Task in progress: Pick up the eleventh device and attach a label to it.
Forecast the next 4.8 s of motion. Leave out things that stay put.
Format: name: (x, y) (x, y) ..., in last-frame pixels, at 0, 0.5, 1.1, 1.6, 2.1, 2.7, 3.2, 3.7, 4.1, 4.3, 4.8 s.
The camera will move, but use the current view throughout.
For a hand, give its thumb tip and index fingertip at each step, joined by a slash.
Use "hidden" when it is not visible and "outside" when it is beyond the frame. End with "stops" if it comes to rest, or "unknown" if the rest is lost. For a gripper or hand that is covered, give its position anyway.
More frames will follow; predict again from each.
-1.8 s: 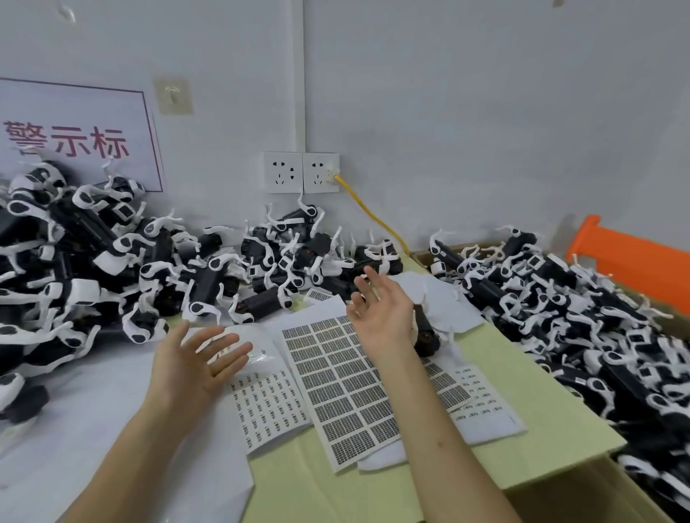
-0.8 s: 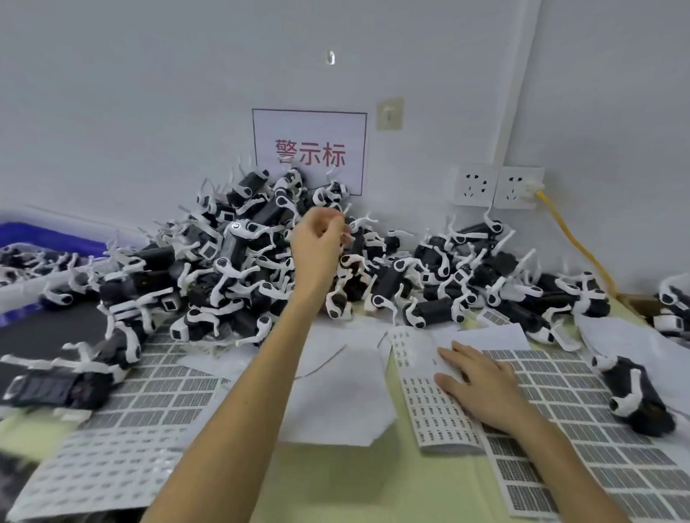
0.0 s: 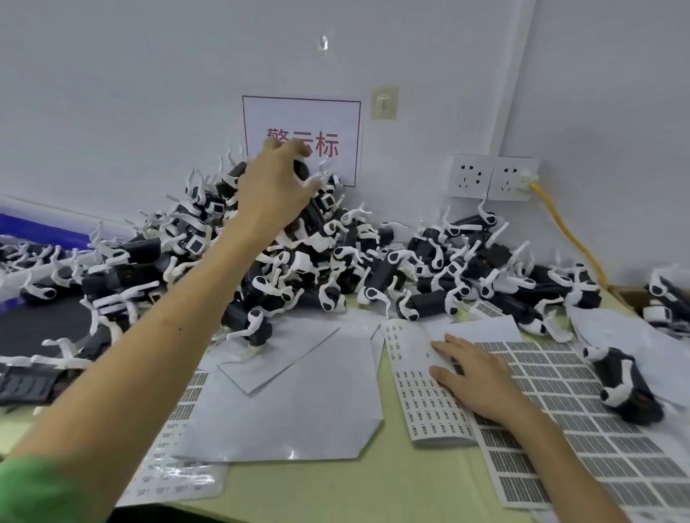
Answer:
black and white robot dog toy: (282, 183) (431, 309) (408, 309) (382, 322) (381, 316) stops
narrow white sheet of small labels: (425, 383) (425, 383) (425, 383) (427, 388) (436, 374) stops
left hand: (321, 177)/(307, 156) (427, 297)/(416, 263) (426, 307)/(426, 313) (398, 307)/(400, 323) (398, 301)/(401, 314) (395, 296)/(404, 308) (395, 295)/(403, 308) (396, 297)/(403, 310) (396, 298)/(404, 311) (397, 298)/(404, 311) (393, 297)/(398, 310)
right hand: (430, 362)/(432, 336) (468, 303)/(419, 318) (417, 338)/(428, 304) (425, 362)/(432, 327) (445, 350)/(443, 318) (443, 344)/(447, 323) (444, 344)/(440, 337) (443, 349)/(438, 337) (445, 349)/(440, 346) (443, 349)/(442, 350) (447, 353)/(445, 353)

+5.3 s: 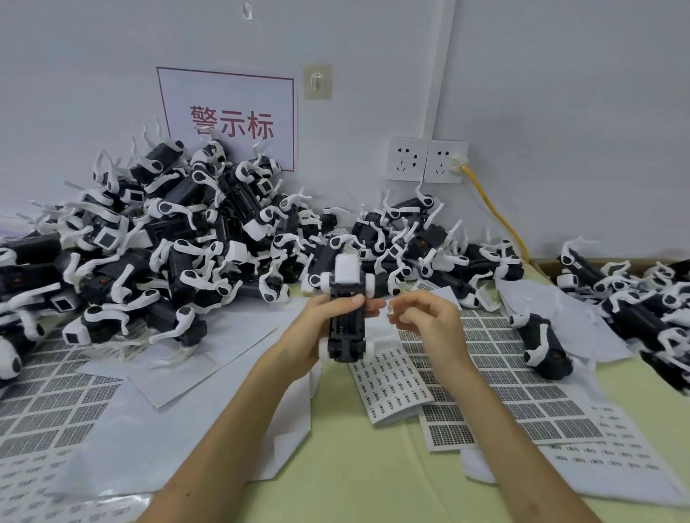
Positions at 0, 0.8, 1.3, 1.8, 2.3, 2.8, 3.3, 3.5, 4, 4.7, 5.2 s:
black and white robot dog toy: (347, 313) (350, 315) (350, 311) (355, 287) (388, 284) (379, 311) (367, 302) (369, 304) stops
left hand: (365, 297)/(377, 300) (369, 301)/(383, 303) (362, 296)/(371, 295) (343, 278)/(370, 278) (307, 275)/(319, 293) (384, 323)/(393, 317) (372, 307)/(371, 290) (379, 313)/(374, 294) (386, 319)/(374, 292) (390, 322)/(375, 294) (392, 322)/(375, 294)
right hand: (403, 319)/(388, 308) (389, 305)/(392, 298) (384, 311)/(385, 316) (360, 315)/(394, 270) (418, 276)/(438, 266) (411, 277)/(412, 273) (386, 300)/(384, 304) stops

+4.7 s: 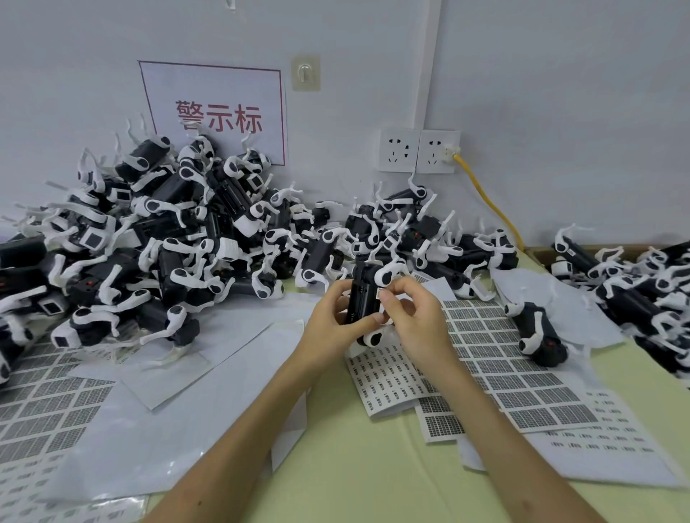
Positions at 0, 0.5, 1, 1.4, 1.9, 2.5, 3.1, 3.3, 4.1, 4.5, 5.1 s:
black and white robot dog toy: (364, 301) (365, 302) (364, 301) (365, 302) (369, 306) (366, 309) (359, 296) (350, 297) (398, 284) (664, 260) hidden
left hand: (384, 315)/(369, 287) (387, 315)/(369, 287) (386, 316)/(369, 288) (387, 317)/(368, 288) (379, 312)/(381, 297) (374, 317)/(381, 303) (366, 296)/(377, 294) (351, 279)/(374, 292) (307, 278)/(337, 292) (310, 278)/(337, 294) (330, 274)/(336, 273)
right hand: (382, 290)/(379, 296) (381, 290)/(381, 298) (382, 290)/(380, 298) (381, 291)/(386, 307) (377, 289)/(377, 313) (381, 296)/(384, 320) (379, 293)/(389, 316) (393, 291)/(391, 291) (427, 273)/(417, 280) (497, 259)/(481, 247) (369, 332)/(360, 321)

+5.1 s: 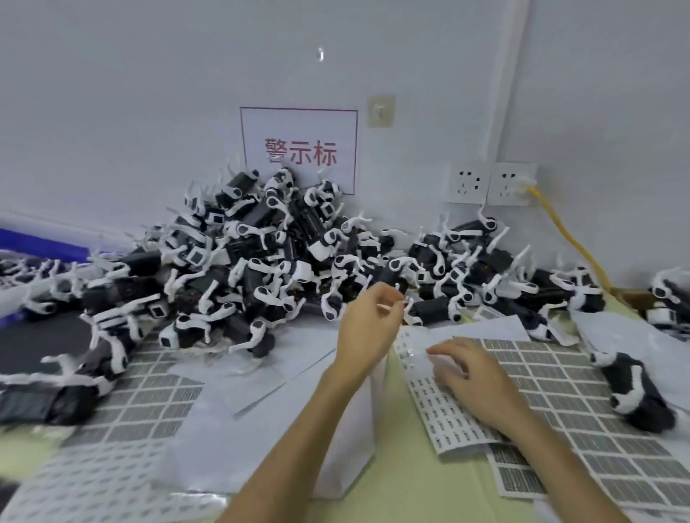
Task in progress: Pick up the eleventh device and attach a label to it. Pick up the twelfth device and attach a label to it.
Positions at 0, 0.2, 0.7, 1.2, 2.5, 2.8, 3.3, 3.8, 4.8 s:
black and white robot dog toy: (308, 224) (308, 224) (307, 227) (310, 224) (348, 302) (351, 323) (381, 338) (386, 341) (398, 354)
narrow white sheet of small labels: (442, 394) (437, 392) (437, 392) (438, 392) (446, 394) (458, 383) (469, 403) (469, 413) (474, 413)
left hand: (398, 302)/(404, 302) (357, 252)/(347, 241) (336, 248)/(310, 211) (322, 224)/(304, 200) (351, 267)/(360, 272) (372, 306)/(387, 301) (401, 335)/(419, 323) (409, 337)/(438, 318) (423, 352)/(452, 324)
right hand: (433, 364)/(424, 352) (431, 370)/(423, 352) (432, 369)/(423, 353) (427, 366)/(434, 332) (447, 377)/(434, 332) (464, 372)/(445, 313) (449, 328)/(452, 311) (451, 329)/(455, 314) (454, 334)/(460, 321)

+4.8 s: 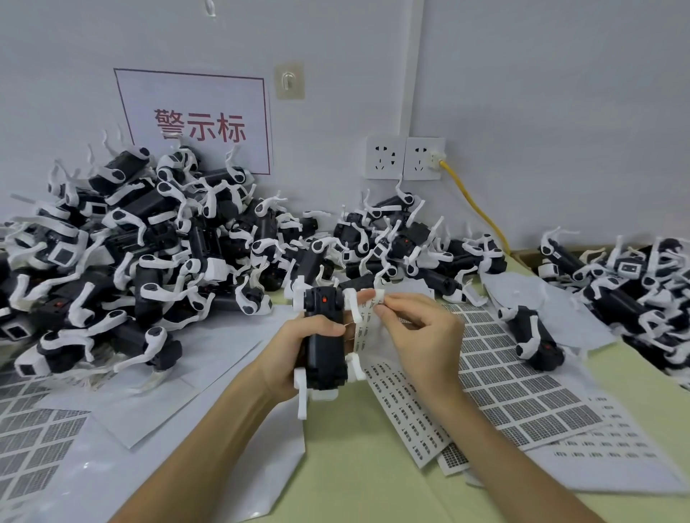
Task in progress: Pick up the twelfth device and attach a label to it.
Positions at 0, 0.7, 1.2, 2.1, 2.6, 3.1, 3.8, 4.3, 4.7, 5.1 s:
black and white robot dog toy: (325, 339) (329, 337) (308, 320) (320, 326) (323, 330) (323, 330) (337, 324) (346, 330) stops
left hand: (348, 333)/(376, 300) (350, 323)/(378, 295) (327, 319)/(321, 314) (339, 320)/(345, 305) (343, 321)/(349, 303) (346, 324)/(352, 302) (359, 334)/(339, 294) (374, 337)/(351, 287) stops
right hand: (379, 310)/(384, 296) (381, 306)/(384, 299) (391, 312)/(383, 303) (385, 302)/(380, 295) (378, 301)/(380, 294) (376, 303)/(376, 308) (367, 307)/(366, 313) (360, 315)/(358, 320) stops

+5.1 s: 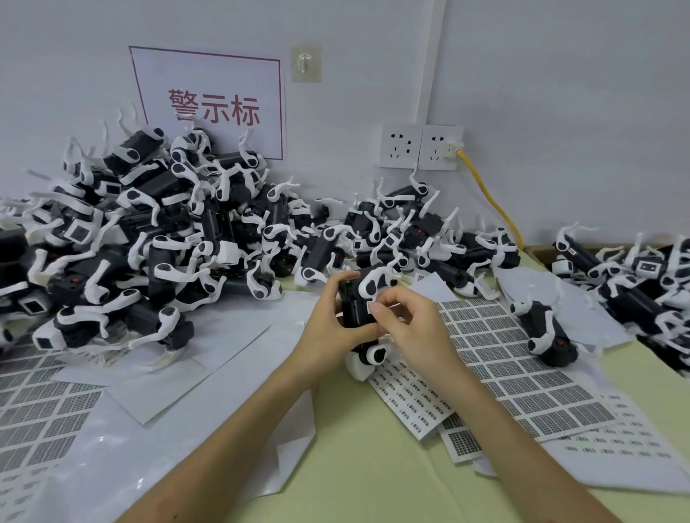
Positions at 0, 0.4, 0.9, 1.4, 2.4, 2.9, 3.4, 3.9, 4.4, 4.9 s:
black and white robot dog toy: (359, 317) (359, 317) (362, 314) (367, 323) (360, 321) (353, 329) (387, 324) hidden hidden hidden
black and white robot dog toy: (216, 226) (216, 226) (216, 226) (216, 226) (216, 226) (216, 226) (216, 226) (216, 226) (216, 226) (199, 243)
left hand: (383, 328)/(364, 277) (382, 327)/(364, 277) (385, 321)/(360, 266) (388, 333)/(380, 272) (373, 306)/(384, 288) (373, 305)/(386, 315) (349, 282)/(394, 311) (317, 271)/(350, 281) (311, 272)/(325, 269) (232, 260)/(218, 223)
right hand: (373, 303)/(371, 310) (373, 304)/(370, 309) (374, 299)/(376, 317) (378, 307)/(387, 322) (374, 311)/(396, 325) (405, 294)/(392, 280) (420, 283)/(406, 289) (462, 271)/(448, 261) (376, 342)/(367, 318) (374, 338)/(366, 312)

